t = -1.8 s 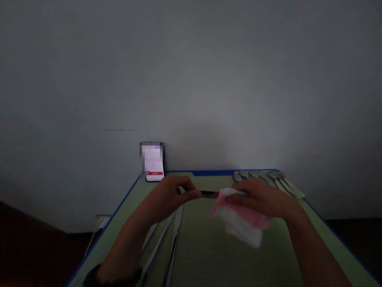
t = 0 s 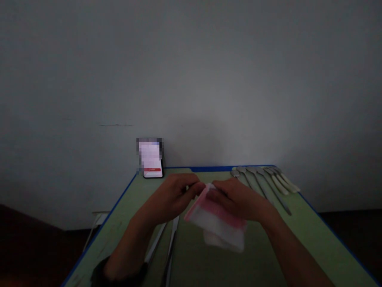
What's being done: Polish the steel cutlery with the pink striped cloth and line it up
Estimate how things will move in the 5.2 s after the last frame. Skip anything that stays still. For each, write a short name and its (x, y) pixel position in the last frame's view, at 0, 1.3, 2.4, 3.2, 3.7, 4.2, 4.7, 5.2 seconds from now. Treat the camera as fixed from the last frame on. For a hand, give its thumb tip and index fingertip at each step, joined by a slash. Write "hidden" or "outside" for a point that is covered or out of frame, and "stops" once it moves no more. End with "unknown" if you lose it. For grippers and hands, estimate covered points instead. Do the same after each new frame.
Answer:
pink and white striped cloth: (216, 218) (256, 212) (241, 217) (231, 228) (235, 215) (245, 212) (248, 200) (275, 185)
steel table knife: (204, 187) (226, 188) (216, 190) (212, 193) (210, 194) (215, 188) (212, 169) (210, 195)
left hand: (203, 186)/(193, 199) (197, 184)/(197, 179) (205, 188)/(208, 187) (215, 200)/(204, 213) (191, 186)/(182, 199) (186, 183)/(184, 190) (189, 163)/(188, 164) (187, 165)/(186, 168)
right hand: (208, 193)/(215, 202) (235, 193)/(238, 202) (224, 198)/(229, 204) (215, 209)/(226, 209) (221, 200)/(229, 202) (231, 194)/(238, 200) (237, 181)/(236, 188) (269, 169)/(267, 178)

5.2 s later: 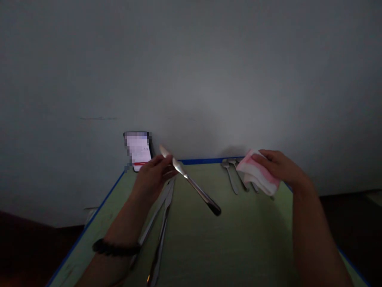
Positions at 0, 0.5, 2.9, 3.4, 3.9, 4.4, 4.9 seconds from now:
pink and white striped cloth: (258, 173) (262, 161) (215, 189) (218, 188) (217, 162) (213, 149) (209, 154)
steel table knife: (190, 181) (228, 184) (225, 200) stops
steel table knife: (165, 221) (165, 221) (160, 221) (181, 199) (179, 184) (175, 164) (183, 168)
left hand: (174, 157)/(173, 159) (220, 166)/(218, 165) (169, 206)/(164, 199) (187, 208)/(187, 206) unknown
right hand: (252, 158)/(252, 166) (263, 147)/(260, 156) (209, 172)/(214, 179) (210, 171)/(213, 177) (224, 149)/(218, 154) (224, 148)/(216, 146) (221, 151)/(211, 148)

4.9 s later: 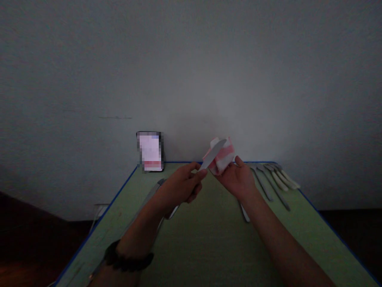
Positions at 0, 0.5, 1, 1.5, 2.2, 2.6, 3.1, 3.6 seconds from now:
pink and white striped cloth: (221, 157) (228, 154) (221, 155) (235, 164) (236, 154) (228, 157) (258, 147) hidden
steel table knife: (199, 171) (198, 168) (208, 175) (209, 172) (215, 176) (215, 175) (229, 170) (221, 168)
left hand: (207, 172)/(205, 179) (204, 169)/(203, 176) (215, 177)/(213, 189) (213, 174)/(212, 187) (215, 181)/(215, 195) (217, 178)/(215, 194) (206, 191)/(209, 201) (216, 182)/(215, 193)
right hand: (234, 155)/(224, 152) (234, 160)/(229, 149) (238, 155)/(232, 151) (251, 152)/(234, 151) (241, 149)/(238, 145) (237, 148)/(235, 145) (261, 140)/(261, 133) unknown

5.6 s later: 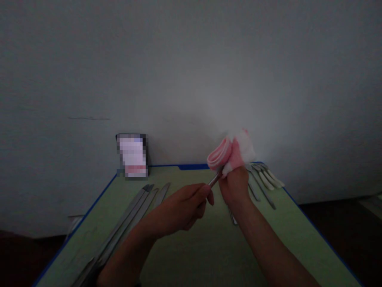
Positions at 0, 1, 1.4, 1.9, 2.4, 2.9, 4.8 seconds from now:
pink and white striped cloth: (231, 152) (240, 151) (227, 154) (238, 149) (249, 145) (252, 142) (225, 155)
steel table knife: (220, 175) (225, 176) (217, 176) (214, 178) (224, 174) (213, 171) (211, 176)
left hand: (210, 187)/(214, 204) (212, 197)/(206, 199) (213, 186)/(209, 206) (211, 187)/(206, 210) (209, 190)/(202, 215) (198, 183)/(195, 206) (201, 191)/(200, 207)
right hand: (222, 152)/(218, 150) (243, 150)/(239, 153) (226, 161)/(225, 164) unknown

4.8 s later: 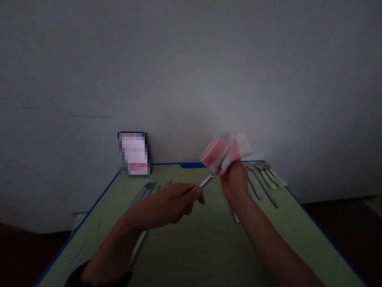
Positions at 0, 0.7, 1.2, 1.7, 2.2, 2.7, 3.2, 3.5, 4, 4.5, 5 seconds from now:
pink and white striped cloth: (227, 153) (222, 154) (212, 179) (220, 193) (221, 205) (217, 198) (210, 192) (228, 210) (224, 212) (225, 211) (221, 210)
steel table knife: (213, 175) (214, 174) (216, 169) (203, 177) (205, 189) (204, 182) (202, 178) (204, 183) (199, 190) (199, 189) (200, 187)
left hand: (203, 189)/(202, 205) (198, 202)/(189, 216) (178, 160)/(179, 155) (171, 167)/(171, 169) (193, 189)/(191, 196) (176, 177)/(176, 183) (166, 170)/(165, 182) (167, 173)/(164, 185) (184, 189)/(174, 202) (202, 193)/(190, 202) (193, 186)/(178, 198)
right hand: (225, 161)/(227, 165) (223, 162)/(223, 169) (212, 179)/(208, 184) (215, 188)/(221, 198) (215, 198)/(220, 203) (214, 190)/(217, 196) (214, 188)/(201, 174) (211, 189)/(216, 193) (208, 200)/(215, 198) (207, 195)/(212, 201) (207, 195)/(208, 197)

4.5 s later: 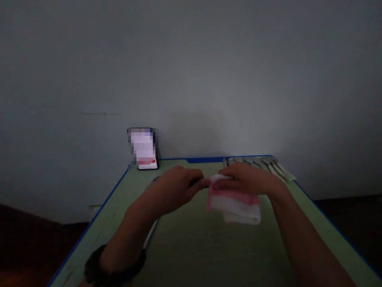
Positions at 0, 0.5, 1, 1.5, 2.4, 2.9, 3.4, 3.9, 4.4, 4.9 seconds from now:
pink and white striped cloth: (233, 202) (229, 201) (233, 204) (228, 193) (229, 178) (224, 172) (233, 181) (221, 183) (219, 173) (221, 188)
steel table knife: (207, 180) (207, 179) (209, 182) (211, 178) (210, 170) (206, 165) (210, 173) (202, 174) (205, 174) (202, 176)
left hand: (210, 184)/(198, 194) (201, 178)/(186, 189) (200, 174)/(188, 190) (196, 179)/(190, 190) (187, 174)/(186, 184) (180, 170)/(181, 180) (187, 176)/(186, 187) (187, 175)/(185, 187) (189, 176)/(187, 187) (194, 176)/(192, 187)
right hand: (215, 186)/(220, 193) (215, 186)/(216, 189) (217, 186)/(226, 192) (223, 183)/(220, 179) (223, 163)/(216, 166) (225, 161)/(215, 158) (224, 165)/(218, 161) (220, 177)/(210, 168) (221, 165)/(213, 169) (211, 182)/(207, 176)

